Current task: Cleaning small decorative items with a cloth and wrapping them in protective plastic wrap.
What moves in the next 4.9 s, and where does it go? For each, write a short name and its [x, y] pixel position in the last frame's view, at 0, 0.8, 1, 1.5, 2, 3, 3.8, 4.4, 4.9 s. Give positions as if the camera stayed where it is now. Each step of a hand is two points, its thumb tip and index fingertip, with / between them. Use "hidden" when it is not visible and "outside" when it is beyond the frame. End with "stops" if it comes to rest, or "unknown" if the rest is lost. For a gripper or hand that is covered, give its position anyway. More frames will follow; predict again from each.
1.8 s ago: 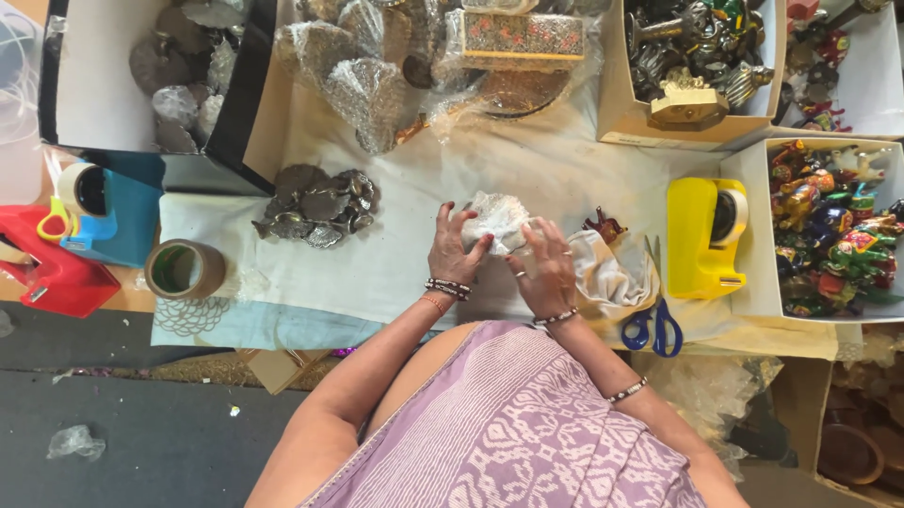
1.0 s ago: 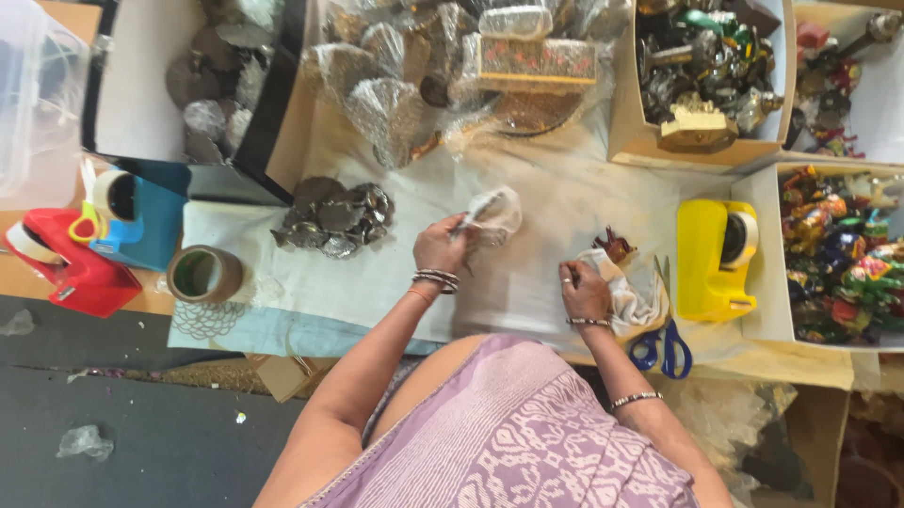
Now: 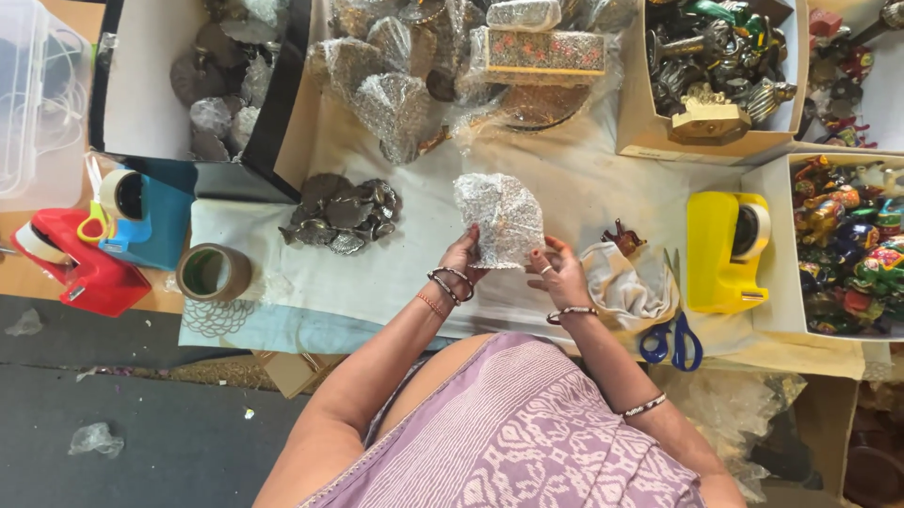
bubble-wrapped metal ornament with round base: [499, 220] [509, 227] [511, 228] [501, 234] [488, 221] [383, 39] [378, 37] [470, 164] [506, 217]
left hand: [475, 226]/[487, 224] [483, 232]/[503, 230] [488, 238]/[504, 234] [478, 234]/[493, 234] [463, 222]/[477, 222] [347, 48]/[352, 53] [346, 44]/[352, 52] [436, 167]/[444, 168] [481, 227]/[491, 222]
right hand: [535, 252]/[545, 239] [537, 259]/[533, 253] [534, 263]/[537, 249] [533, 273]/[536, 271] [544, 268]/[543, 271] [544, 271]/[547, 268] [547, 274]/[551, 272] [562, 241]/[556, 240] [536, 238]/[540, 236]

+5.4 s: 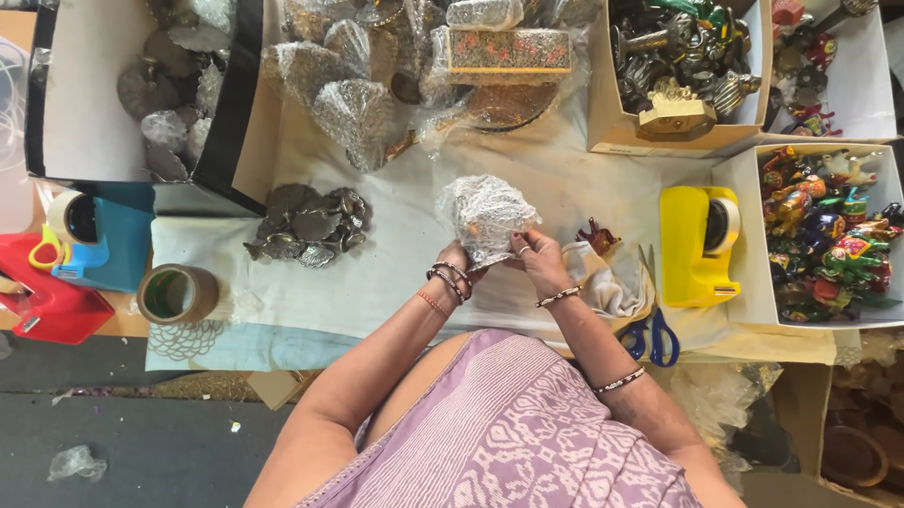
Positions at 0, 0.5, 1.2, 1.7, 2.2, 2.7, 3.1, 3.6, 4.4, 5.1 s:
bubble-wrapped metal ornament with round base: [487, 219] [507, 227] [501, 215] [506, 208] [501, 214] [496, 212] [491, 215] [495, 220] stops
strip of clear tape: hidden hidden hidden hidden hidden hidden hidden hidden [746, 259] [721, 318]
left hand: [466, 236]/[478, 234] [467, 233]/[471, 244] [501, 229]/[503, 195] [499, 229]/[500, 187] [483, 223]/[491, 204] [487, 219]/[478, 199] [477, 219]/[469, 205] stops
right hand: [515, 232]/[508, 233] [533, 233]/[525, 245] [505, 222]/[516, 196] [523, 200]/[521, 194] [501, 225]/[493, 218] [496, 232]/[492, 223] [528, 238]/[525, 232] [591, 250]/[593, 239] [754, 273]/[752, 280] [716, 315]/[714, 320]

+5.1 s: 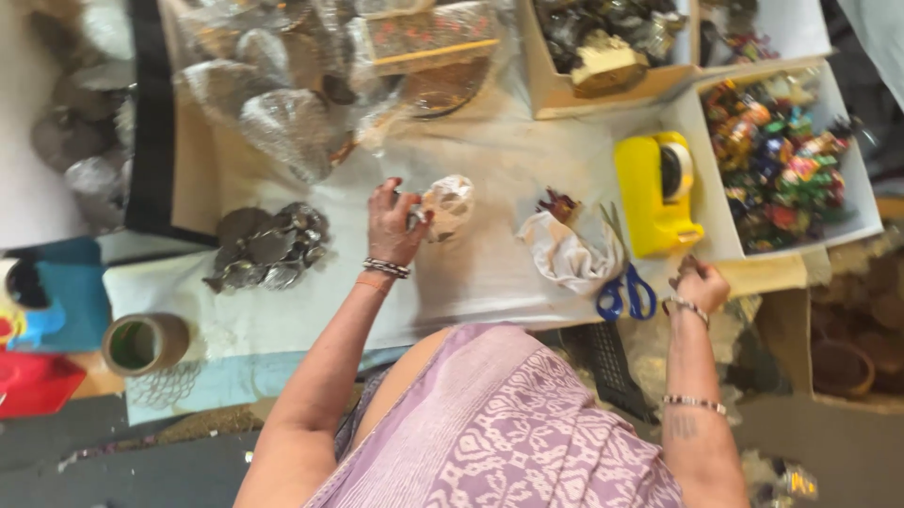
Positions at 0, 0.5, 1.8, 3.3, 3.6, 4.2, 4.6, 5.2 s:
bubble-wrapped metal ornament with round base: [445, 206] [442, 202] [440, 197] [435, 200] [430, 190] [405, 166] [414, 173] [378, 165]
strip of clear tape: [688, 255] [438, 208] [428, 202] hidden hidden hidden hidden hidden
left hand: [428, 212]/[415, 197] [428, 216]/[418, 197] [419, 217]/[419, 188] [412, 233]/[413, 198] [407, 231]/[403, 184] [406, 201]/[369, 163] [402, 187]/[379, 164] [363, 179]/[369, 167]
right hand: [683, 254]/[682, 259] [444, 204]/[442, 205] [437, 203]/[436, 205] [497, 219]/[504, 220] [505, 223]/[509, 223] [501, 222]/[506, 221] [503, 228]/[510, 226] [507, 226]/[514, 224]

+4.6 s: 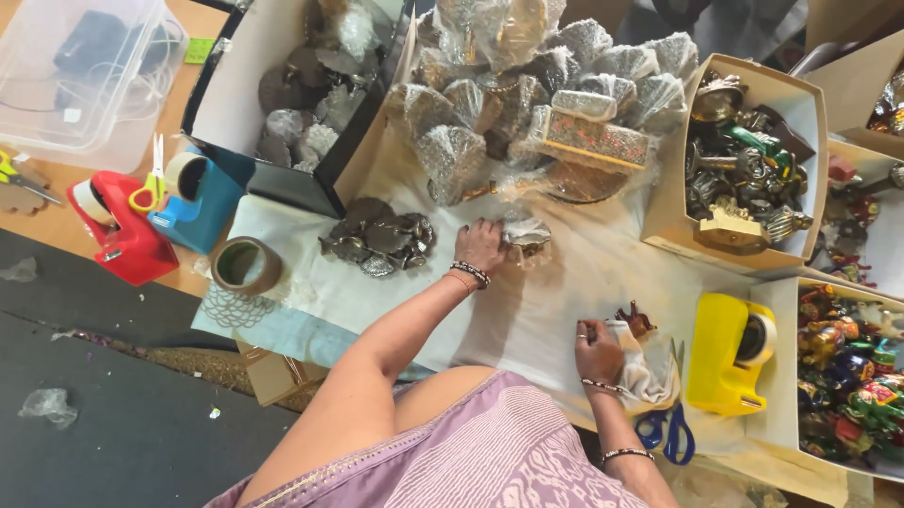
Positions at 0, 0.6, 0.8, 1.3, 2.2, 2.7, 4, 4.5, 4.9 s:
bubble-wrapped metal ornament with round base: [524, 240] [499, 220] [486, 193] [514, 256] [532, 287] [536, 288] [546, 286] [542, 288] [539, 286]
left hand: [509, 247]/[499, 220] [483, 225]/[490, 218] [463, 202]/[486, 205] [499, 256]/[496, 262] [532, 295]/[551, 258] [531, 295]/[548, 269] [540, 293]/[549, 277] [540, 296]/[543, 282] [539, 289]/[544, 282]
right hand: [578, 323]/[585, 325] [581, 323]/[587, 324] [588, 330]/[594, 333] [523, 298]/[520, 296] [561, 310]/[560, 314] [568, 288]/[568, 289] [555, 296]/[555, 295] [567, 287]/[551, 287] [578, 290]/[560, 289]

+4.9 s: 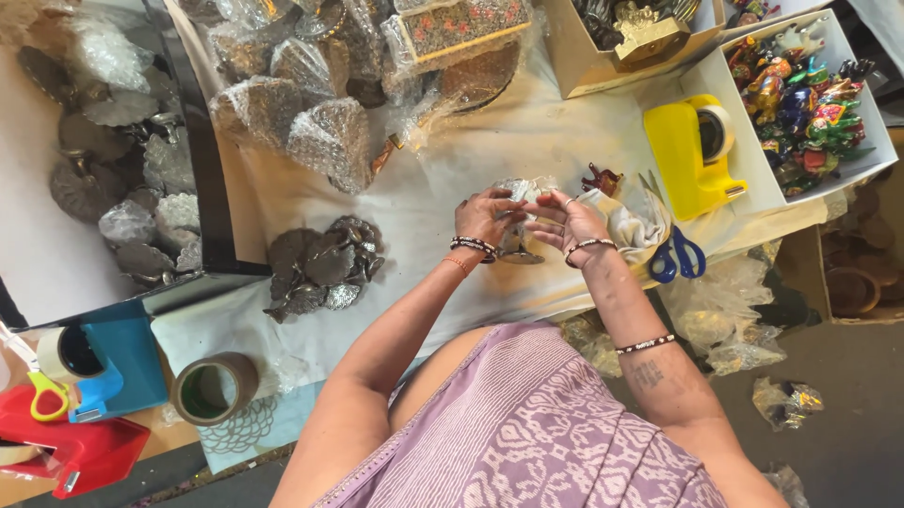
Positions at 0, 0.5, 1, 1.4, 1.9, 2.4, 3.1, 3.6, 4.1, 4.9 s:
bubble-wrapped metal ornament with round base: [521, 212] [524, 208] [525, 206] [528, 205] [535, 208] [542, 210] [547, 208] [543, 211] [533, 211] [531, 212]
strip of clear tape: hidden hidden hidden hidden hidden [712, 173] [728, 203] [681, 219] [546, 212] [548, 214]
left hand: [524, 215]/[523, 205] [520, 210]/[516, 199] [527, 217]/[530, 208] [545, 229]/[543, 213] [543, 231]/[541, 215] [547, 232]/[545, 217] [548, 231]/[547, 215] [547, 233]/[544, 218] [545, 235]/[540, 219] [553, 239]/[549, 219]
right hand: [559, 193]/[542, 201] [531, 204]/[538, 202] [539, 207]/[543, 210] [658, 188]/[662, 184] [716, 172]/[720, 169] [716, 172]/[711, 176] [733, 204]/[724, 208] [685, 215]/[683, 216] [547, 215]/[554, 215] [553, 219]/[562, 215]

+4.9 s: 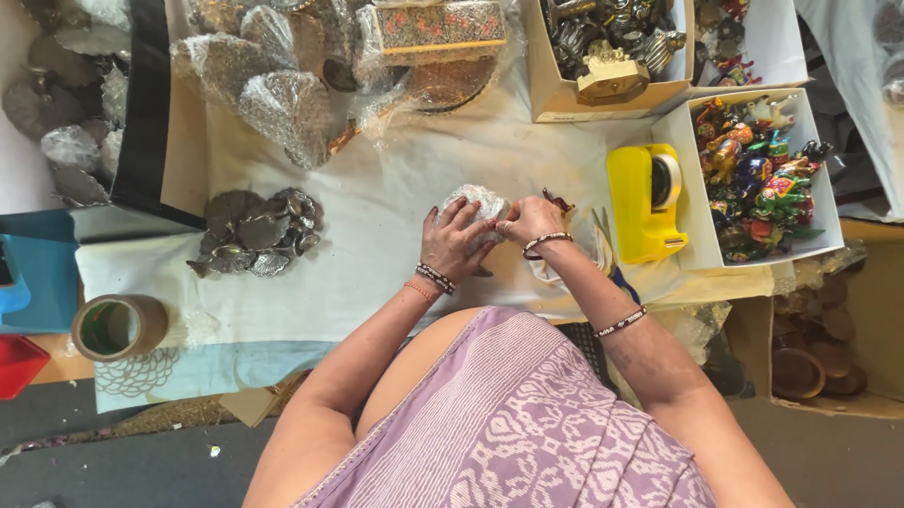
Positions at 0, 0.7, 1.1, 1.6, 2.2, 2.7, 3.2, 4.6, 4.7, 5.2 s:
bubble-wrapped metal ornament with round base: [476, 216] [476, 218] [471, 210] [442, 194] [417, 202] [344, 60] [318, 18] [290, 16] stops
white cleaning cloth: [582, 254] [582, 254] [582, 241] [578, 244] [588, 241] [595, 241] [598, 240] [594, 241] [591, 244] [576, 242]
left hand: [491, 244]/[489, 224] [481, 242]/[478, 223] [476, 230]/[461, 208] [425, 193]/[412, 186] [386, 203]/[388, 207] [301, 78]/[307, 67] [276, 15]/[286, 19] [452, 276]/[450, 231] stops
right hand: [498, 228]/[509, 227] [509, 216]/[509, 216] [521, 232]/[524, 238] [525, 229]/[526, 237] [539, 225]/[539, 231] [551, 223]/[551, 231] [552, 223]/[554, 234] [547, 225]/[552, 228] [539, 232]/[548, 232] [590, 251]/[592, 241]

